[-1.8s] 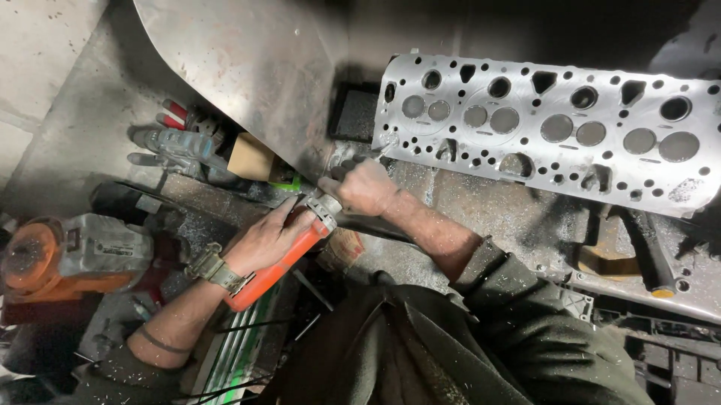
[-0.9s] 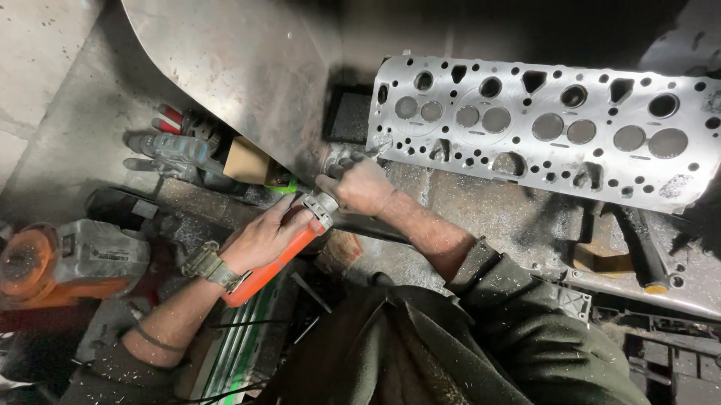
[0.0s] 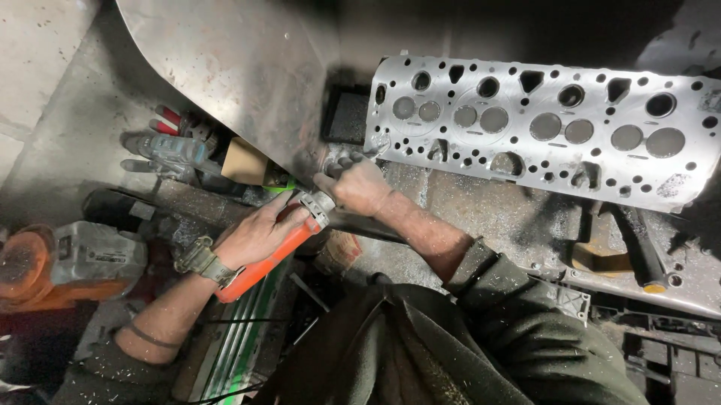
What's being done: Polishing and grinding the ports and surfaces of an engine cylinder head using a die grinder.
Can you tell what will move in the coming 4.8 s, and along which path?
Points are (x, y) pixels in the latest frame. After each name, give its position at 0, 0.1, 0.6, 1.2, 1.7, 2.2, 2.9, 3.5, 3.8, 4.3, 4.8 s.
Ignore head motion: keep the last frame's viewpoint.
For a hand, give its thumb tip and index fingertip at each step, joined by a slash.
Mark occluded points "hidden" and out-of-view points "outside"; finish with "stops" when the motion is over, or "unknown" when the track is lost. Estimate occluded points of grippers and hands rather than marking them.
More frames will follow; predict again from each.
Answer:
right hand: (330, 190)/(327, 179) (330, 189)/(328, 181) (324, 192)/(325, 182) (324, 187)/(321, 180) (326, 190)/(322, 179) (325, 189)/(327, 182) (321, 193)/(324, 184) (322, 190)/(326, 182) (323, 191)/(325, 182) (321, 188)/(328, 183) (319, 181)/(329, 180)

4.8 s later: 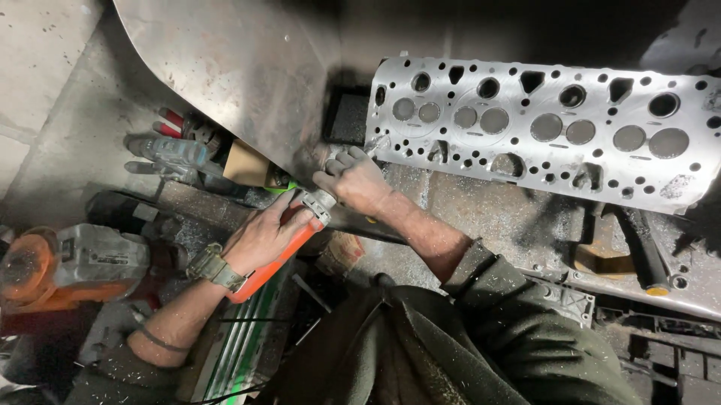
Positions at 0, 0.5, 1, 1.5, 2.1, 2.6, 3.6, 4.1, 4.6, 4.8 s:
orange die grinder: (303, 223) (302, 222) (302, 221) (301, 223) (300, 225) (305, 230) (395, 257) (398, 255) (358, 244) (350, 242)
left hand: (314, 211)/(299, 195) (311, 209)/(302, 192) (310, 210)/(303, 194) (308, 211)/(301, 197) (305, 209)/(300, 203) (309, 214)/(299, 216) (420, 245)/(393, 248) (422, 241)/(394, 237) (371, 232)/(351, 230) (353, 230)/(340, 227)
right hand: (318, 182)/(329, 181) (320, 179)/(330, 179) (320, 182)/(330, 181) (326, 186)/(331, 183) (326, 191)/(327, 182) (325, 195)/(328, 186) (393, 219)/(374, 213) (395, 219)/(372, 211) (370, 208)/(354, 200) (370, 211)/(352, 198)

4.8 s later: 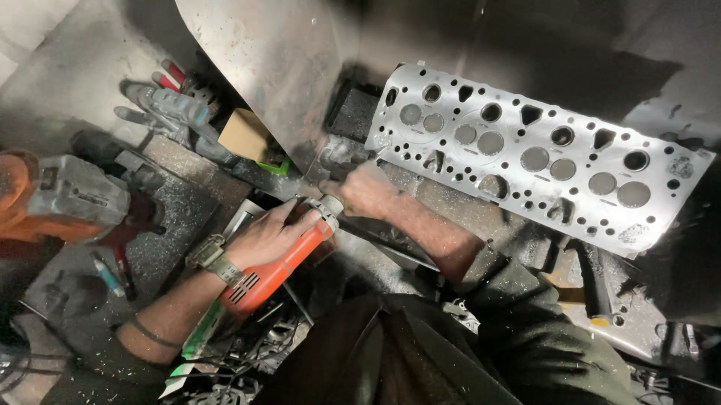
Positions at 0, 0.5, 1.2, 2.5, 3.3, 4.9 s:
orange die grinder: (314, 227) (309, 220) (308, 214) (354, 201) (351, 171) (364, 183)
silver engine cylinder head: (525, 155) (525, 155) (525, 155) (525, 155) (525, 155) (529, 178)
left hand: (322, 212)/(307, 210) (305, 203)/(292, 199) (300, 205)/(300, 191) (382, 232)/(373, 180) (378, 182)/(349, 154) (510, 191)/(494, 199)
right hand: (339, 201)/(323, 185) (339, 201)/(336, 187) (327, 184)/(322, 172) (501, 258)/(500, 230) (618, 262)/(632, 260) (527, 115)/(538, 109)

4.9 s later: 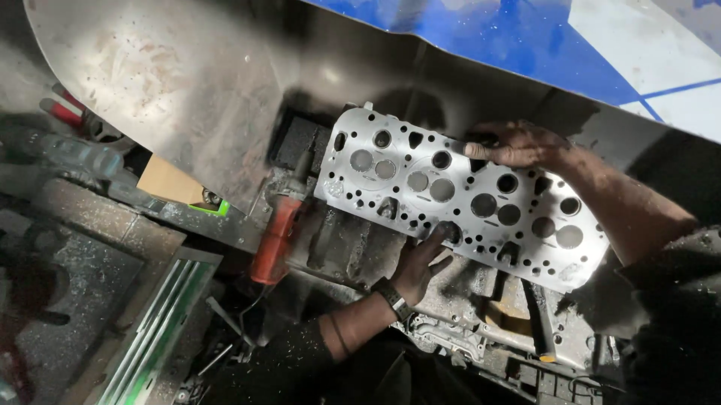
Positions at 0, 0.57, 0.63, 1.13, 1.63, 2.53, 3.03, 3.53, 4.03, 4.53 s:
orange die grinder: (286, 207) (286, 207) (286, 207) (286, 207) (286, 207) (286, 207) (286, 207) (286, 207) (301, 203) (291, 279)
silver engine cylinder head: (462, 200) (483, 188) (480, 187) (480, 217) (496, 198) (446, 199) (438, 195) (472, 202) stops
left hand: (446, 226)/(431, 224) (418, 218)/(448, 210) (426, 217)/(452, 209) (458, 201)/(479, 196) (504, 102)/(493, 106) (575, 182)/(518, 174) (552, 175)/(510, 168) (349, 164)/(341, 145) (314, 221)/(288, 197) (301, 251)/(320, 227)
right hand: (460, 146)/(469, 133) (483, 114)/(504, 123) (479, 115)/(497, 129) (506, 163)/(523, 169) (625, 172)/(586, 213) (484, 245)/(461, 251) (468, 238)/(448, 243) (411, 294)/(412, 287) (392, 302)/(382, 288) (370, 239)/(356, 232)

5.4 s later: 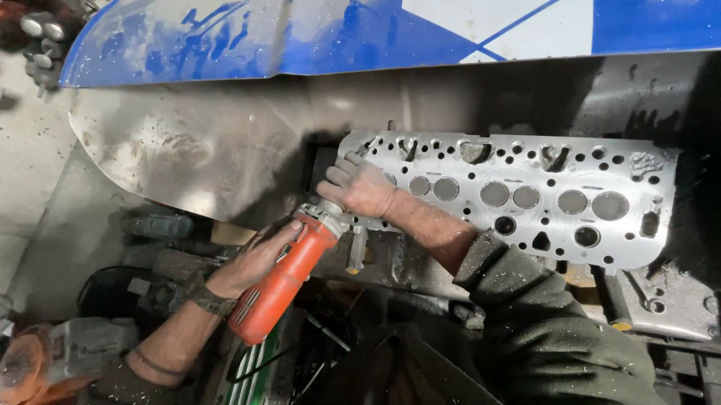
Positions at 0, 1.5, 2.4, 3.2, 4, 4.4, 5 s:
orange die grinder: (312, 239) (299, 220) (314, 234) (379, 257) (393, 260) (350, 247) (325, 235)
left hand: (294, 228)/(310, 240) (302, 202)/(304, 204) (309, 213)/(318, 221) (358, 242)/(377, 249) (362, 247)/(392, 264) (326, 227)/(349, 251) (312, 218)/(327, 235)
right hand: (322, 192)/(328, 188) (320, 194)/(328, 171) (324, 207)/(333, 180) (357, 222)/(358, 205) (364, 229)/(350, 210) (339, 215)/(340, 197) (329, 204)/(337, 186)

